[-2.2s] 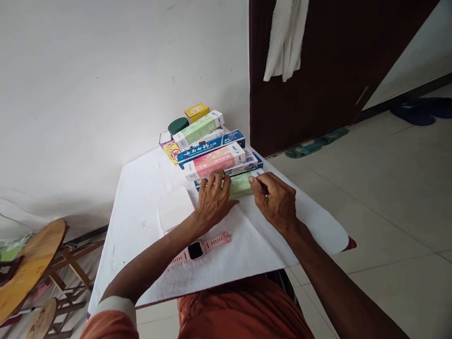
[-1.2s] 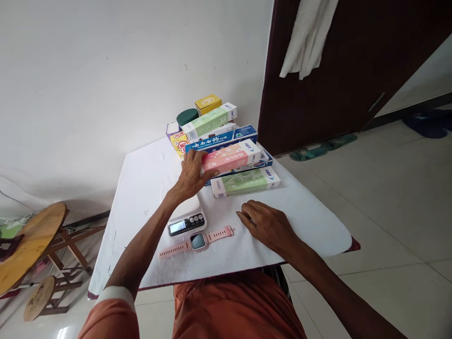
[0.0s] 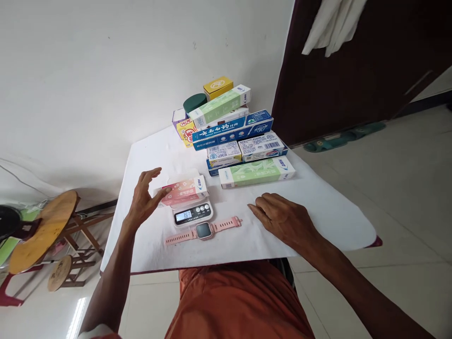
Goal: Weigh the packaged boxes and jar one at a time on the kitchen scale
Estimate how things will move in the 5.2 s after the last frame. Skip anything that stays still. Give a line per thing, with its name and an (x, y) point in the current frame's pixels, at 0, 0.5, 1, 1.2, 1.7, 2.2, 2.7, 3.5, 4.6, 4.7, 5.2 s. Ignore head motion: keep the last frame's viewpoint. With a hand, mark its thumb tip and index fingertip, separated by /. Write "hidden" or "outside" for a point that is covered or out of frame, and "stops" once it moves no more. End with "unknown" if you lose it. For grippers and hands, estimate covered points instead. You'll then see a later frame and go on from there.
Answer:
pink toothpaste box: (182, 192) (164, 175) (147, 154) (150, 151) (146, 158) stops
blue toothpaste box: (232, 129) (232, 129) (232, 129) (232, 129) (232, 128) (233, 129) (193, 159) (185, 190) (143, 148) (144, 149) (139, 152)
left hand: (170, 188)/(163, 171) (161, 180)/(158, 171) (148, 158)/(145, 154) (156, 149)/(147, 142) (210, 144)/(200, 137) (222, 142)/(214, 133) (175, 174)/(170, 159) (176, 200)/(173, 177) (141, 156)/(139, 150) (142, 156)/(138, 150) (196, 151)/(192, 141)

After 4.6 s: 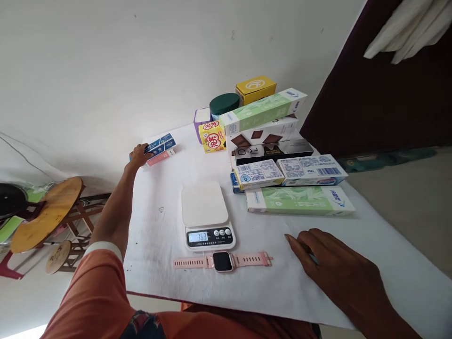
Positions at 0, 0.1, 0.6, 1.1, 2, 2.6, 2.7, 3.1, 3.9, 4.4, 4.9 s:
light green toothpaste box: (299, 200) (299, 200) (299, 200) (299, 200) (320, 204) (211, 212) (212, 213) (210, 212) (152, 141) stops
left hand: (153, 154)/(151, 148) (154, 155)/(150, 147) (223, 163)/(220, 150) (264, 185)/(267, 158) (300, 225)/(287, 199) (205, 229)/(206, 205) (206, 231)/(206, 200) (196, 224)/(197, 204) (148, 150)/(147, 145) (203, 161)/(203, 145) (255, 181)/(252, 162)
right hand: (293, 235)/(303, 251) (293, 235)/(303, 250) (295, 236)/(300, 249) (298, 234)/(300, 246) (297, 237)/(298, 243) (294, 238)/(304, 254) (293, 238)/(304, 254) (294, 239)/(303, 254) (295, 239)/(305, 252) (295, 235)/(300, 247) (299, 235)/(302, 248)

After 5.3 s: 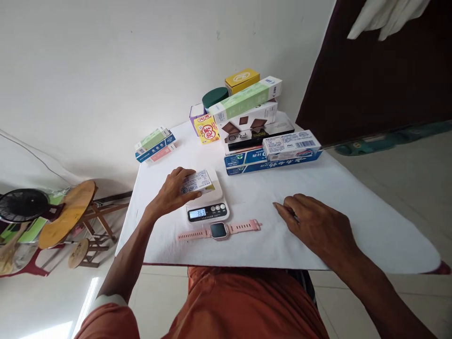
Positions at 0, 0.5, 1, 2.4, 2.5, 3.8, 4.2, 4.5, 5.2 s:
small white and yellow box: (197, 182) (193, 190) (165, 175) (154, 165) stops
white box with blue print and barcode: (291, 145) (291, 145) (291, 145) (293, 142) (285, 133) (179, 156) (169, 153) stops
blue toothpaste box: (271, 161) (271, 161) (271, 161) (271, 161) (271, 161) (271, 161) (271, 161) (271, 161) (278, 153)
left hand: (200, 193)/(198, 176) (198, 200)/(193, 174) (168, 183)/(164, 171) (289, 154)/(284, 136) (281, 152)/(275, 133) (184, 164)/(180, 152) (173, 157)/(171, 150) (172, 157)/(169, 149) (259, 170)/(254, 156)

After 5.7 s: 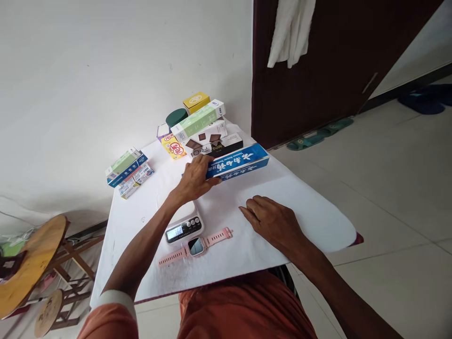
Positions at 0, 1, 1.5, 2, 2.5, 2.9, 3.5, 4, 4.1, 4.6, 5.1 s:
blue toothpaste box: (232, 164) (179, 204) (132, 182) stops
black and white box: (218, 147) (218, 147) (218, 147) (218, 147) (218, 147) (218, 148) (199, 170) (174, 206) (174, 207) (151, 191) (128, 169)
left hand: (217, 179)/(215, 164) (173, 217)/(169, 196) (133, 190)/(128, 181) (136, 179)/(131, 170) (207, 162)/(205, 153) (213, 161)/(207, 152) (188, 182)/(183, 172) (167, 221)/(161, 206) (167, 221)/(159, 202) (142, 202)/(140, 191) (122, 180)/(118, 173)

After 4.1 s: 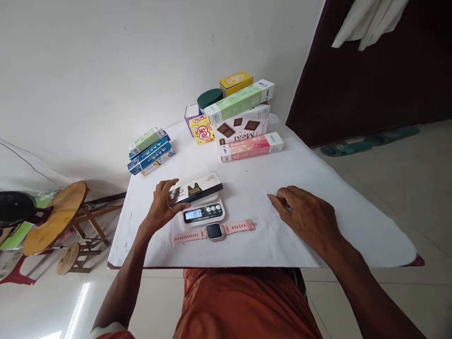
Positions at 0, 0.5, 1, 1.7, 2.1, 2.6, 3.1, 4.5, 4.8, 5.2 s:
black and white box: (196, 189) (173, 169) (150, 146) (147, 149) stops
pink toothpaste box: (251, 147) (251, 147) (251, 147) (251, 147) (256, 145) (236, 146) (199, 184) (143, 138) stops
light green toothpaste box: (239, 102) (239, 102) (239, 102) (239, 102) (239, 102) (239, 102) (239, 102) (239, 102) (239, 102) (252, 90)
left hand: (188, 202)/(181, 182) (164, 179)/(162, 168) (144, 155)/(141, 148) (237, 159)/(235, 145) (247, 159)/(242, 147) (223, 163)/(217, 150) (196, 195)/(192, 179) (148, 144)/(139, 130) (198, 135)/(195, 118) (250, 99)/(235, 82)
right hand: (271, 194)/(280, 207) (270, 196)/(280, 208) (272, 195)/(282, 207) (275, 192)/(279, 204) (275, 191)/(278, 202) (274, 193)/(281, 205) (271, 195)/(283, 208) (271, 195)/(281, 206) (272, 193)/(280, 205) (278, 189)/(286, 204)

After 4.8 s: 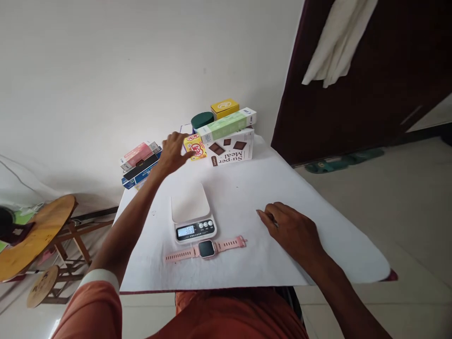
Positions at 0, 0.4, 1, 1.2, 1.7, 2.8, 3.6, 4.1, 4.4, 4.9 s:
light green toothpaste box: (227, 125) (238, 117) (238, 101) (228, 90) (189, 187) (190, 202) (157, 175) (151, 184) (151, 184) hidden
white Super Meal box: (230, 148) (230, 148) (230, 148) (230, 148) (230, 148) (230, 148) (230, 148) (229, 145) (224, 143) (175, 184)
left hand: (192, 153)/(189, 138) (237, 125)/(223, 110) (222, 111)/(223, 103) (209, 112)/(206, 103) (175, 198)/(173, 188) (189, 214)/(183, 196) (164, 179)/(160, 167) (229, 146)/(221, 129) (217, 146)/(210, 131) (171, 185)/(164, 166)
right hand: (260, 210)/(268, 222) (265, 206)/(273, 220) (269, 207)/(274, 220) (269, 208)/(273, 219) (283, 210)/(289, 217) (225, 193)/(235, 199) stops

